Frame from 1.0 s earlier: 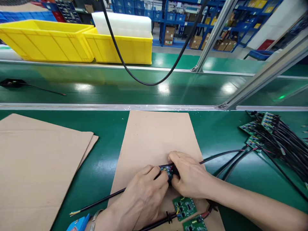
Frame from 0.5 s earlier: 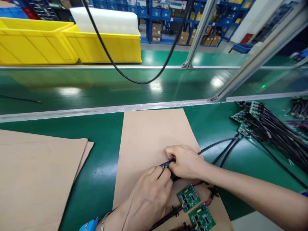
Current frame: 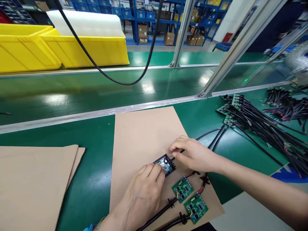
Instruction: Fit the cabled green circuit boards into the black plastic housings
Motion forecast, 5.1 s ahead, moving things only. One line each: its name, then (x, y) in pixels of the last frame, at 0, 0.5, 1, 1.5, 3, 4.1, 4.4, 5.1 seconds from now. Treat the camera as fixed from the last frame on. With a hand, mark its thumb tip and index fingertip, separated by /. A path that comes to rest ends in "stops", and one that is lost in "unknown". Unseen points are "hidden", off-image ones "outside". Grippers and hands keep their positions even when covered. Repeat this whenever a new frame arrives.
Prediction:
black housing with cabled green circuit board: (165, 166) (166, 165) (163, 167) (160, 170) (158, 171) (161, 170) (162, 168) (159, 170)
left hand: (158, 182)/(166, 173) (160, 185)/(168, 163) (148, 181)/(156, 159) (146, 175)/(150, 175) (155, 178)/(154, 162) (155, 178)/(146, 152) (157, 180)/(151, 163) (160, 184)/(156, 164)
right hand: (176, 153)/(170, 153) (176, 159)/(174, 162) (180, 162)/(174, 162) (165, 165)/(160, 158) (159, 169)/(159, 166) (156, 162)/(151, 162) (163, 160)/(159, 161) (161, 166)/(158, 167)

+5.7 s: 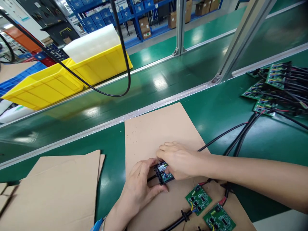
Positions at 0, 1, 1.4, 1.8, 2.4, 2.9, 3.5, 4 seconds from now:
black housing with cabled green circuit board: (165, 173) (173, 170) (166, 168) (171, 171) (165, 176) (167, 175) (167, 173) (162, 174)
left hand: (167, 190)/(156, 160) (166, 188)/(175, 167) (175, 189)/(177, 169) (164, 188)/(171, 169) (153, 180)/(157, 180) (150, 183)/(154, 177) (155, 186)/(162, 170) (158, 182)/(161, 176)
right hand: (167, 172)/(161, 163) (182, 164)/(182, 168) (184, 165)/(182, 169) (185, 164)/(180, 168) (161, 183)/(159, 168) (167, 169)/(165, 159) (184, 168)/(186, 174) (163, 168)/(159, 166)

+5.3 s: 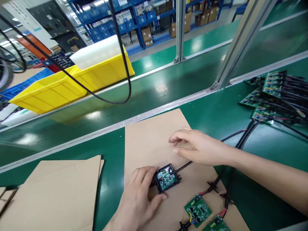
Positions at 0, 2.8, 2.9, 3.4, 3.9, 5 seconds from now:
black housing with cabled green circuit board: (167, 178) (89, 117) stops
green circuit board with black cables: (198, 210) (173, 216) (178, 210) (177, 209) (177, 209) hidden
black plastic housing: hidden hidden (134, 186) (134, 161) (147, 127) (158, 133)
black plastic housing: hidden hidden hidden (162, 161) (162, 148) (160, 149)
right hand: (177, 151)/(171, 146) (178, 216)/(173, 203) (176, 215)/(173, 201) (174, 190)/(172, 182) (169, 155)/(164, 147) (175, 181)/(164, 172)

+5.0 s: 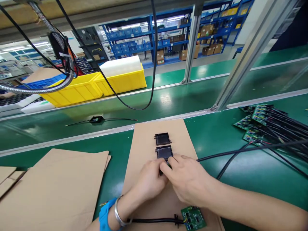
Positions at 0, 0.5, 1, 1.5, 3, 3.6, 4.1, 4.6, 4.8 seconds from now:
green circuit board with black cables: hidden (167, 166) (165, 167) (166, 175) (168, 174) (171, 171) (170, 170) stops
black plastic housing: hidden (168, 170) (166, 169) (167, 176) (168, 175) (171, 173) (171, 172) stops
left hand: (166, 173)/(169, 174) (165, 179)/(164, 160) (162, 177)/(164, 162) (156, 178)/(153, 186) (156, 184)/(164, 175) (164, 185)/(173, 178) (163, 185)/(172, 177) (160, 183)/(173, 175) (161, 184)/(175, 167)
right hand: (175, 178)/(166, 170) (173, 172)/(170, 166) (172, 165)/(168, 165) (170, 177)/(172, 175) (168, 186)/(168, 169) (176, 186)/(172, 170) (185, 169)/(185, 177) (181, 169)/(184, 180) (180, 169)/(184, 177)

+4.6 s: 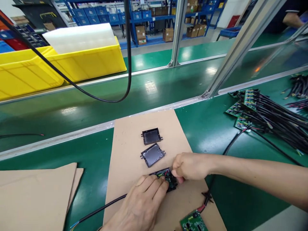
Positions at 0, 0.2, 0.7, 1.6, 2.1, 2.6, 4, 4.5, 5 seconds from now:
green circuit board with black cables: (167, 179) (169, 177) (170, 175) (167, 176) (164, 186) (153, 182) (179, 185) (157, 176) (99, 112)
black plastic housing: (167, 180) (170, 179) (171, 177) (168, 177) (164, 188) (153, 182) (179, 186) (157, 177) (100, 113)
left hand: (154, 197)/(168, 183) (155, 198)/(170, 174) (162, 198)/(167, 174) (159, 202)/(170, 176) (142, 195)/(143, 172) (143, 193)/(149, 192) (169, 189)/(169, 171) (120, 180)/(122, 182) (134, 125)/(133, 123)
right hand: (177, 174)/(182, 186) (176, 173)/(181, 183) (177, 174)/(177, 175) (176, 176)/(174, 177) (178, 169)/(173, 173) (152, 213)/(152, 189) (177, 178)/(173, 175) (183, 149)/(179, 149) (175, 114)/(169, 114)

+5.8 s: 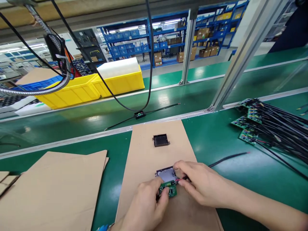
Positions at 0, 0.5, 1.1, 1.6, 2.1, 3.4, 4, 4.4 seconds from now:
green circuit board with black cables: (168, 189) (165, 178) (164, 184) (164, 181) (162, 181) (167, 176) (169, 179) (168, 176)
left hand: (167, 188)/(168, 195) (162, 185)/(160, 168) (162, 190)/(162, 171) (158, 184)/(157, 173) (149, 181)/(157, 177) (158, 188)/(166, 180) (158, 189)/(170, 182) (160, 190)/(171, 174)
right hand: (181, 184)/(174, 178) (170, 177)/(168, 175) (167, 176)/(167, 177) (168, 178)/(168, 179) (168, 177)/(166, 178) (173, 180)/(173, 168) (187, 174)/(181, 179) (182, 177)/(178, 179)

